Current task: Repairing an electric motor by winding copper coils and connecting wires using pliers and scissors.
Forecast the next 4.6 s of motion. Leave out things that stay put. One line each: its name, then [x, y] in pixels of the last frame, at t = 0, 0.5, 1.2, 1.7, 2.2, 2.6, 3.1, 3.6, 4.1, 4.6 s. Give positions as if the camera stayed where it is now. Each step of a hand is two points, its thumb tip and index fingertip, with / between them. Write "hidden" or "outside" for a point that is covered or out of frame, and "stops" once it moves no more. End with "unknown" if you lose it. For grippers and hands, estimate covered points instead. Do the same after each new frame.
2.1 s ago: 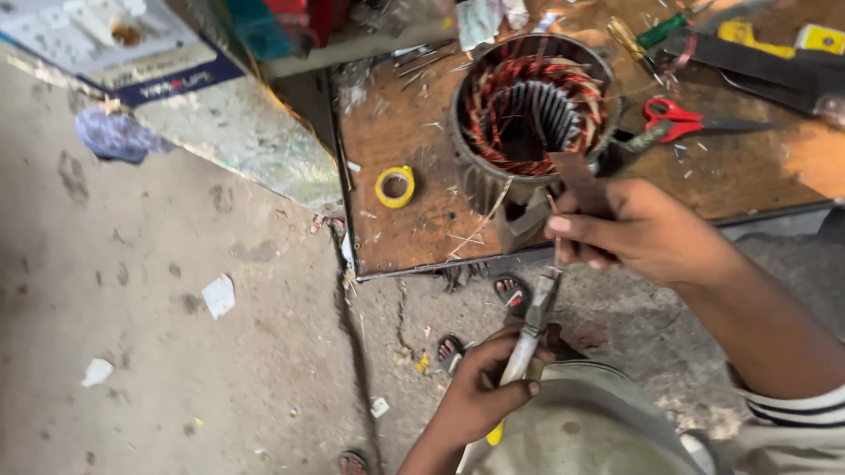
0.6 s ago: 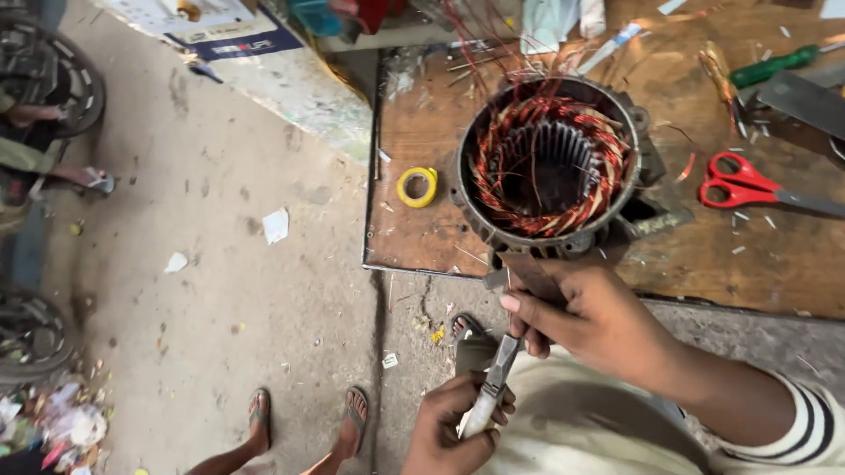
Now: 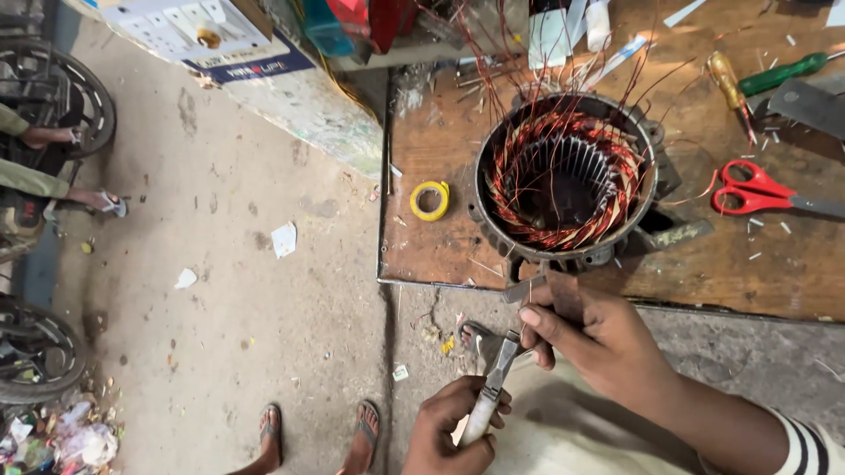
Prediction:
pliers with yellow handles: [491, 389] [490, 382] [473, 398] [472, 395] [472, 393] [468, 394] [398, 429] [490, 421] [485, 429] [565, 444]
rusty flat scraper blade: [565, 297] [573, 296] [542, 367] [543, 331] [543, 296] [544, 269] [732, 221] [589, 213] [778, 474] outside
copper lead wire: hidden hidden [535, 295] [522, 285] [522, 281] [518, 285] [524, 310] stops
left hand: [479, 441]/[500, 414] [477, 433]/[490, 410] [474, 432]/[455, 422] [468, 437]/[450, 429] [465, 433]/[447, 420] [465, 436]/[446, 422] outside/[424, 467] outside outside/[481, 462] outside/[540, 463]
right hand: [534, 319]/[525, 324] [540, 319]/[527, 320] [579, 368]/[573, 349] [590, 351]/[589, 332] [571, 355]/[593, 344] [560, 336]/[570, 324] [667, 243]/[685, 248] [554, 246]/[578, 207] [664, 372]/[666, 360] [667, 418]/[690, 410]

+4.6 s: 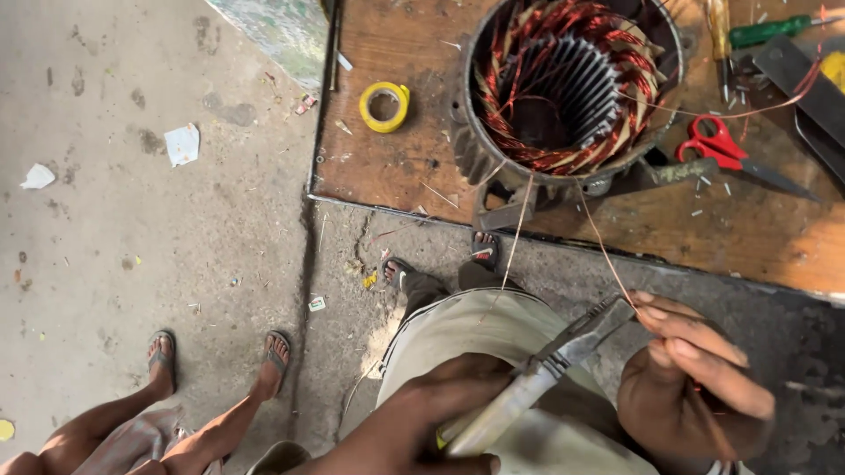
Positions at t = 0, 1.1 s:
pliers with yellow handles: [544, 369] [473, 377]
copper lead wire: [605, 251] [534, 232]
left hand: [492, 474]/[516, 389] [463, 463]/[439, 410]
right hand: [664, 344]/[687, 336] [596, 400]/[605, 390]

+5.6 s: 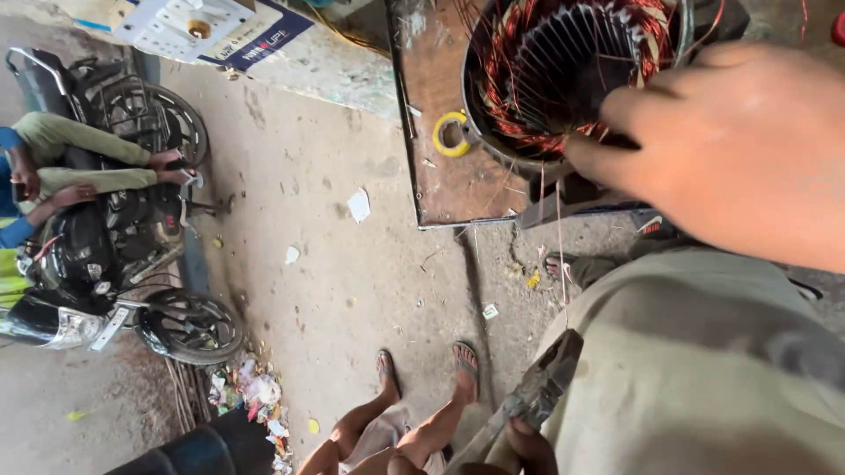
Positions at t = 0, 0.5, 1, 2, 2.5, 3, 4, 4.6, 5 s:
pliers with yellow handles: hidden hidden [503, 420] [591, 415] [541, 353] [500, 343] [636, 394] [612, 384] [609, 380]
rusty flat scraper blade: hidden hidden [648, 184] [758, 185] hidden hidden [654, 255] [673, 311] [656, 312]
copper lead wire: hidden hidden hidden hidden [585, 222] [586, 245] [592, 270] [604, 248] [611, 235]
right hand: [656, 176]/[592, 143] [594, 302]/[598, 287] [616, 277]/[603, 206] [696, 181]/[679, 185] [645, 282]/[636, 267] [736, 177]/[715, 149] [670, 296]/[620, 300] [671, 313]/[616, 306] [655, 306]/[611, 298]

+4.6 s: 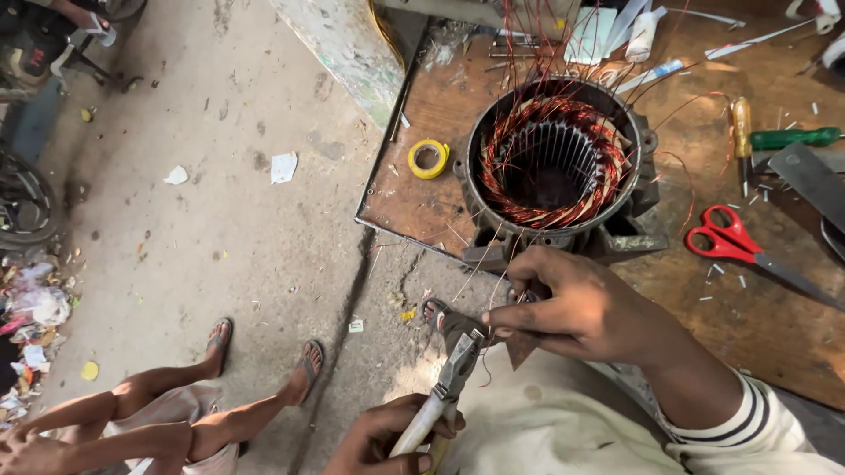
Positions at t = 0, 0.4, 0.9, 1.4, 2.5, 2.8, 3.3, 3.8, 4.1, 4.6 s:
pliers with yellow handles: [445, 387] [444, 383] [437, 436] [466, 440] [494, 404] [493, 426] [453, 403] [430, 421] [377, 434] [413, 415]
rusty flat scraper blade: [523, 340] [512, 336] [594, 289] [540, 271] hidden hidden hidden hidden [508, 421] [535, 244]
copper lead wire: [502, 277] [512, 269] [506, 282] [510, 281] [531, 283] [537, 288] [531, 267] [498, 270] stops
left hand: [425, 467]/[448, 434] [419, 458]/[439, 437] outside/[431, 438] outside/[447, 449] [460, 461]/[458, 426] outside/[459, 471] [431, 461]/[414, 408] [379, 432]/[370, 417] [378, 467]/[363, 447] outside/[421, 449]
right hand: [519, 344]/[489, 318] [512, 334]/[489, 310] [572, 297]/[572, 268] [553, 265]/[554, 251] [501, 413]/[495, 376] [499, 423]/[493, 399] [625, 322]/[626, 313] [535, 388]/[527, 360] [496, 428]/[503, 398] [518, 230]/[545, 212]

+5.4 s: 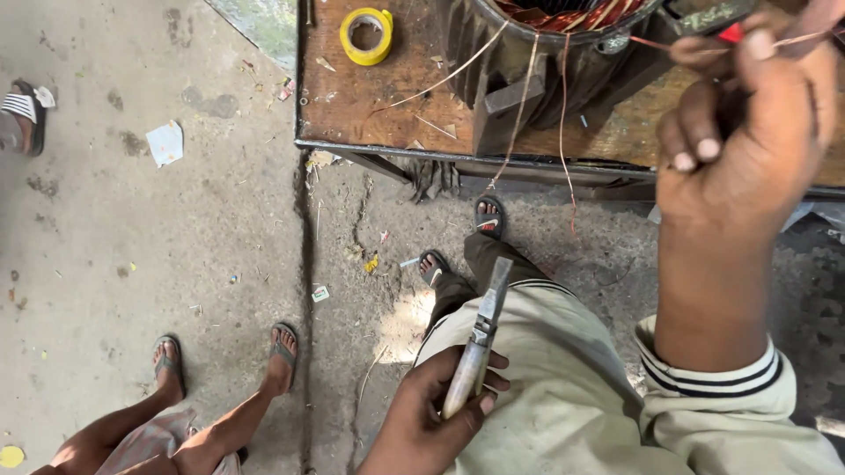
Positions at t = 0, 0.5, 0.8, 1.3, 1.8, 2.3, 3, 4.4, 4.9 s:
pliers with yellow handles: [482, 332] [567, 262] [612, 238] [614, 244] [575, 280] [600, 292] [601, 312] [528, 283] [587, 290]
rusty flat scraper blade: [808, 29] [723, 139] [714, 158] [735, 143] [674, 78] [676, 76] [680, 73] [614, 162] [629, 65]
copper lead wire: [700, 50] [641, 87] [634, 110] [626, 99] [595, 125] [617, 130] [627, 117] [594, 117] [612, 133]
left hand: [489, 404]/[499, 369] [550, 351]/[562, 297] [599, 330]/[598, 273] [609, 326]/[603, 276] [620, 341]/[562, 282] [590, 345]/[561, 308] [585, 392]/[559, 344] [554, 339]/[549, 316] [586, 333]/[556, 281]
right hand: [756, 55]/[746, 57] [696, 155]/[684, 152] [681, 182]/[676, 166] [690, 182]/[697, 162] [709, 94]/[690, 66] [676, 100]/[637, 86] [675, 68]/[679, 46] [592, 190]/[585, 178] [682, 69]/[655, 50]

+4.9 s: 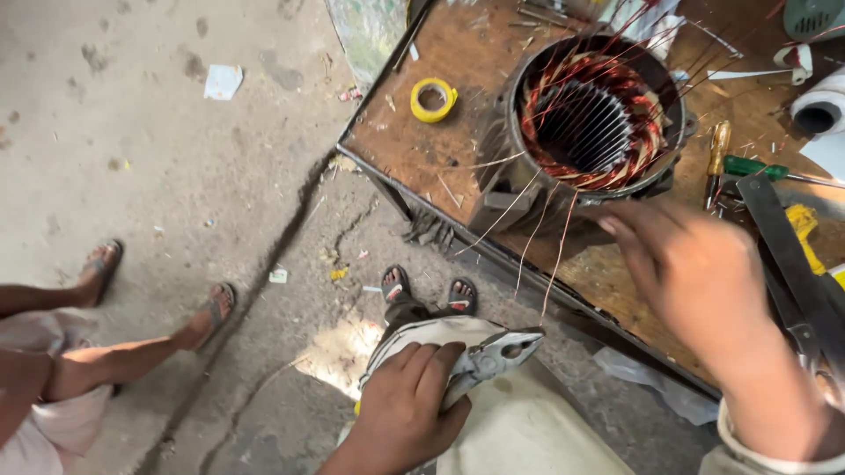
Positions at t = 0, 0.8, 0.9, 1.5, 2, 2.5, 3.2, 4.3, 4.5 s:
pliers with yellow handles: [478, 365] [472, 371] [455, 367] [329, 320] [427, 364] [497, 349] [548, 293] [547, 345] [559, 356]
rusty flat scraper blade: [590, 211] [583, 191] [583, 189] [578, 175] [634, 250] [619, 317] [628, 238] [651, 309] [666, 310]
copper lead wire: [560, 253] [556, 252] [550, 257] [550, 257] [550, 257] [550, 257] [541, 208] [586, 235] [590, 246]
left hand: [460, 400]/[458, 344] [455, 404]/[452, 353] [448, 400]/[430, 357] [343, 374]/[355, 338] [432, 358]/[451, 340] [476, 461]/[507, 370] [518, 393]/[553, 323] [549, 447]/[557, 352] [534, 460]/[551, 380]
right hand: [623, 235]/[612, 211] [619, 328]/[618, 340] [589, 326]/[559, 309] [584, 180]/[592, 152] [588, 236]/[585, 231] [609, 305]/[599, 296] [580, 240]/[583, 210] [602, 274]/[614, 263] [613, 278]/[627, 270]

